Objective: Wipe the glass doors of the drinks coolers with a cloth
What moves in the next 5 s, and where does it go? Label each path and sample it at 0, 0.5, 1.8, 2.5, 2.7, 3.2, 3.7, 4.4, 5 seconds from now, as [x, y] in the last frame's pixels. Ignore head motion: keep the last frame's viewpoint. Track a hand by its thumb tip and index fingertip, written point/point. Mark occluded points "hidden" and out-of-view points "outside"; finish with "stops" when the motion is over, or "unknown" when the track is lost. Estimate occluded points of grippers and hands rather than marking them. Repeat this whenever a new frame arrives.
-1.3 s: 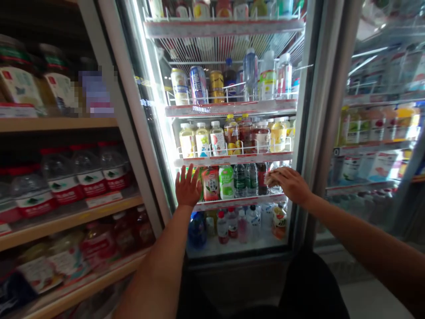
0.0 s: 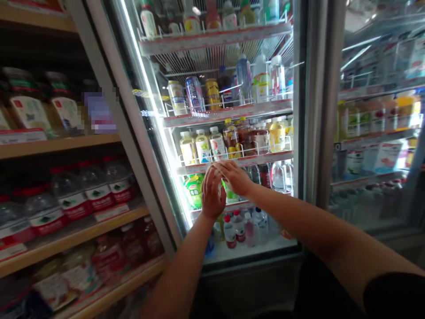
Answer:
patterned light cleaning cloth: [214, 171] [229, 171] [214, 176] [208, 178] [202, 179] [206, 176] [213, 176] [208, 173] [223, 204]
left hand: [221, 186]/[219, 173] [234, 186]/[235, 170] [215, 188]/[221, 177] [206, 185]/[209, 172] [200, 181]/[207, 177] [210, 182]/[216, 176] [217, 185]/[225, 173] [212, 181]/[215, 168] [225, 209]/[229, 200]
right hand: [221, 176]/[212, 166] [264, 184]/[258, 171] [261, 194]/[264, 177] stops

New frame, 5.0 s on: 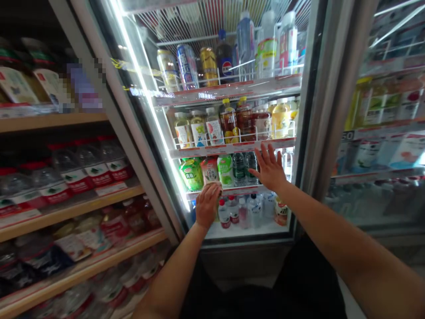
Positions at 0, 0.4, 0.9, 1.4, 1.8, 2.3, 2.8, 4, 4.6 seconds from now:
patterned light cleaning cloth: [212, 190] [210, 179] [212, 172] [214, 165] [213, 161] [214, 153] [202, 135] [182, 139] [198, 123]
left hand: [214, 195]/[219, 186] [213, 187]/[216, 175] [213, 180]/[218, 169] [217, 175]/[223, 164] [217, 169]/[221, 158] [220, 163]/[224, 151] [206, 147]/[210, 133] [185, 150]/[193, 136] [201, 134]/[209, 119]

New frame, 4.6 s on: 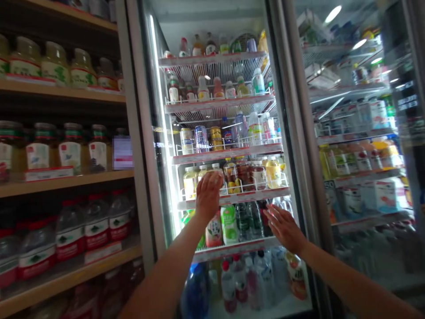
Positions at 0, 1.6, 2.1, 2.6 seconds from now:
patterned light cleaning cloth: [212, 179] [225, 190] [231, 200] [250, 190]
left hand: [214, 188]/[222, 175] [228, 203]/[236, 194] [233, 210]/[241, 200] [251, 201]/[260, 193]

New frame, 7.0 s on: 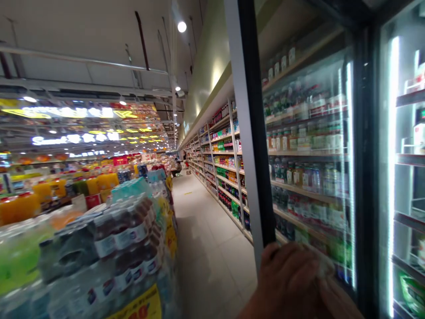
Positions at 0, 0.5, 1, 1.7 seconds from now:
patterned light cleaning cloth: [317, 264] [293, 206] [277, 181] [288, 179]
framed glass cooler door: [302, 191] [297, 162] [264, 163] [265, 163]
left hand: [319, 291]/[319, 266] [266, 227]/[257, 210] [240, 201]/[228, 195] [239, 191]/[230, 185]

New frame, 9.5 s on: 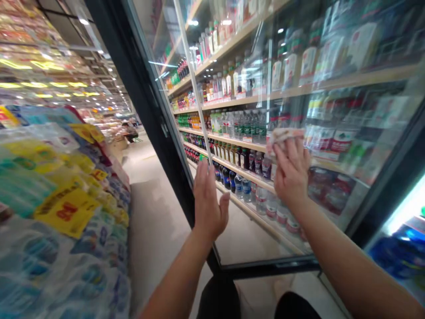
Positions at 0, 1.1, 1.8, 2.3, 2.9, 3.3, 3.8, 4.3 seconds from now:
patterned light cleaning cloth: [284, 140] [278, 138] hidden hidden [283, 131] [251, 141] [288, 132] [262, 149]
framed glass cooler door: hidden [270, 58] [312, 65] [312, 65] [275, 32] [284, 30] [274, 26] [268, 26]

